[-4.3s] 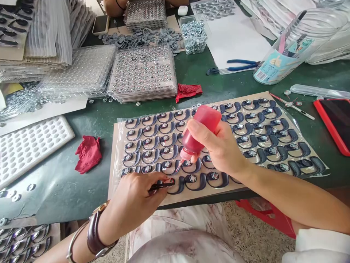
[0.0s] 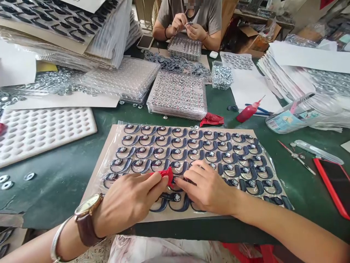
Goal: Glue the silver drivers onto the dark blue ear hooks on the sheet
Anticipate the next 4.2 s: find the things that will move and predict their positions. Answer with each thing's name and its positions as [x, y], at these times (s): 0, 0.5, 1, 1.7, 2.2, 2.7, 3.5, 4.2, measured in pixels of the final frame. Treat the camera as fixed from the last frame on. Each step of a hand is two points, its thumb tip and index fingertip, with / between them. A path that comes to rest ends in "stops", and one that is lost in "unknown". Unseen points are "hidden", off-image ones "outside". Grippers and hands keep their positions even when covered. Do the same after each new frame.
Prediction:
red glue bottle: [248, 112] [248, 112] [248, 112] [248, 112] [259, 104] [290, 76] [218, 171] [217, 97]
black tweezers: [166, 196] [168, 195] [143, 185] [91, 164] [93, 163] [96, 162] [149, 167] hidden
crumpled red cloth: [165, 175] [167, 176] [148, 173] [109, 168] [118, 169] [128, 171] [167, 175] [63, 138]
right hand: [186, 187]/[178, 183] [187, 186]/[179, 182] [185, 186]/[180, 183] [184, 184]/[177, 182] [238, 117]/[226, 112] [253, 86]/[246, 86] [200, 154]/[188, 143] [218, 91]/[204, 110]

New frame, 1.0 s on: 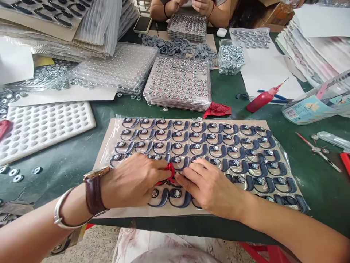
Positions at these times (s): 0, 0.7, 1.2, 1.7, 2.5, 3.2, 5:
red glue bottle: [261, 100] [261, 100] [276, 88] [337, 35] hidden [220, 79] [209, 70]
black tweezers: [139, 182] [81, 162] [81, 162] [81, 161] [139, 168] hidden [138, 95]
crumpled red cloth: [146, 169] [104, 165] [112, 166] [122, 168] [162, 173] [58, 135] [73, 136]
right hand: [185, 182]/[180, 179] [183, 181]/[177, 178] [247, 105]/[233, 101] [272, 60]/[260, 63] [193, 156]/[181, 139] [222, 73]/[205, 98] [215, 66]/[201, 84]

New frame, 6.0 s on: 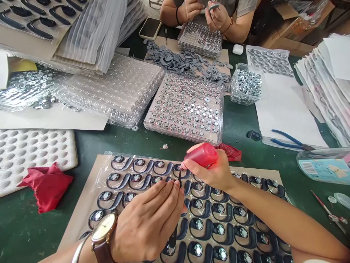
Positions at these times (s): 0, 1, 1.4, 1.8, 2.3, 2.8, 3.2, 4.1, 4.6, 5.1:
red glue bottle: [200, 156] [205, 152] [206, 154] [206, 155] [210, 154] [202, 170] [202, 171] [204, 169] [205, 169] [204, 173]
black tweezers: [176, 201] [174, 200] [165, 198] [155, 187] [153, 184] [171, 218] [173, 218] [172, 217] [164, 221] [149, 210]
left hand: [176, 215]/[184, 197] [176, 207]/[183, 193] [168, 195]/[180, 187] [166, 180]/[176, 177] [164, 182]/[173, 179] [171, 237]/[180, 216] [174, 240]/[182, 221] [172, 239]/[180, 218] [168, 220]/[178, 211] [160, 203]/[172, 201]
right hand: [185, 164]/[189, 162] [190, 155]/[192, 161] [192, 157]/[193, 164] [190, 159]/[192, 163] [193, 162]/[195, 162] [187, 181]/[190, 178] [185, 181]/[189, 177] [188, 175]/[191, 177] [190, 176]/[192, 179] [188, 187]/[192, 182]

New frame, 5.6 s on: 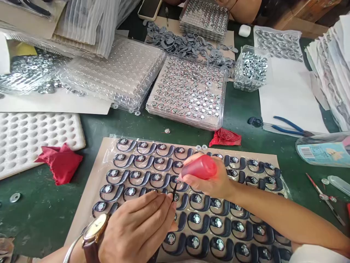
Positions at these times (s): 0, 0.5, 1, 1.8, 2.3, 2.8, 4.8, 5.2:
red glue bottle: [199, 168] [203, 166] [200, 165] [200, 167] [207, 168] [203, 164] [272, 132] [272, 132]
black tweezers: [170, 210] [170, 209] [170, 209] [152, 198] [150, 196] [157, 210] hidden [166, 204]
crumpled red cloth: [60, 162] [60, 162] [60, 162] [60, 162] [60, 162] [60, 162] [153, 188] [195, 178]
left hand: [169, 223]/[176, 208] [167, 224]/[176, 210] [169, 222]/[177, 208] [159, 195]/[170, 193] [157, 194]/[168, 191] [159, 211]/[172, 203] unknown
right hand: [183, 179]/[189, 176] [186, 175]/[192, 174] [184, 172]/[189, 173] [184, 177]/[191, 178] [189, 177]/[194, 176] [187, 171]/[192, 171] [182, 220]/[168, 180] [196, 178]/[192, 175]

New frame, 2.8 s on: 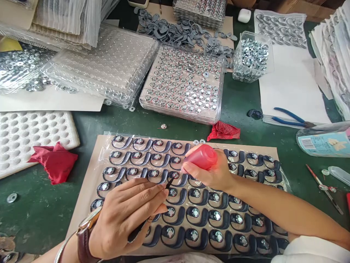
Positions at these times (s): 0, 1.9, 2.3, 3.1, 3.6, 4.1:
red glue bottle: [200, 159] [271, 123] stops
black tweezers: [153, 207] hidden [163, 200] [164, 197] [162, 200] [163, 202]
crumpled red cloth: [55, 161] [149, 185] [193, 173] [219, 157] [187, 171] [182, 176]
right hand: [183, 167]/[189, 167] [176, 216]/[160, 177] [193, 173]/[190, 170] [214, 152]/[207, 151] [189, 174]/[180, 171] [187, 177]/[186, 184]

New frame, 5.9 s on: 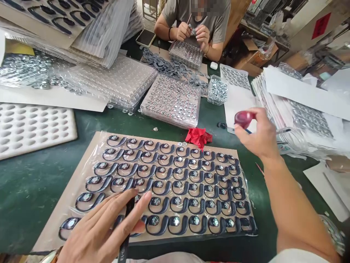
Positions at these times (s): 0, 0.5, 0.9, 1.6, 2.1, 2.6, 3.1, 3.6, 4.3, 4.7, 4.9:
red glue bottle: [244, 118] [227, 127] [184, 162] [177, 171] [180, 167] [180, 167] [180, 169] [177, 175] [177, 192] [178, 189] [180, 188]
black tweezers: [127, 226] [141, 222] [147, 226] [150, 228] [150, 227] [145, 224] [141, 218] [130, 209] [138, 256] stops
left hand: [121, 219]/[146, 198] [136, 223]/[155, 202] [149, 227]/[157, 208] [157, 223]/[160, 208] [156, 222]/[160, 208] [152, 219]/[159, 204] [146, 212]/[156, 201] [142, 200]/[152, 194] [146, 250]/[153, 232] stops
right hand: [236, 126]/[242, 114] [224, 122]/[217, 127] [172, 166]/[174, 163] [165, 178]/[168, 175] [168, 172]/[171, 172] [169, 169]/[171, 176] [168, 172]/[174, 178] [165, 186]/[169, 180] [161, 204]/[165, 193] [164, 198]/[166, 191] [165, 196]/[170, 191]

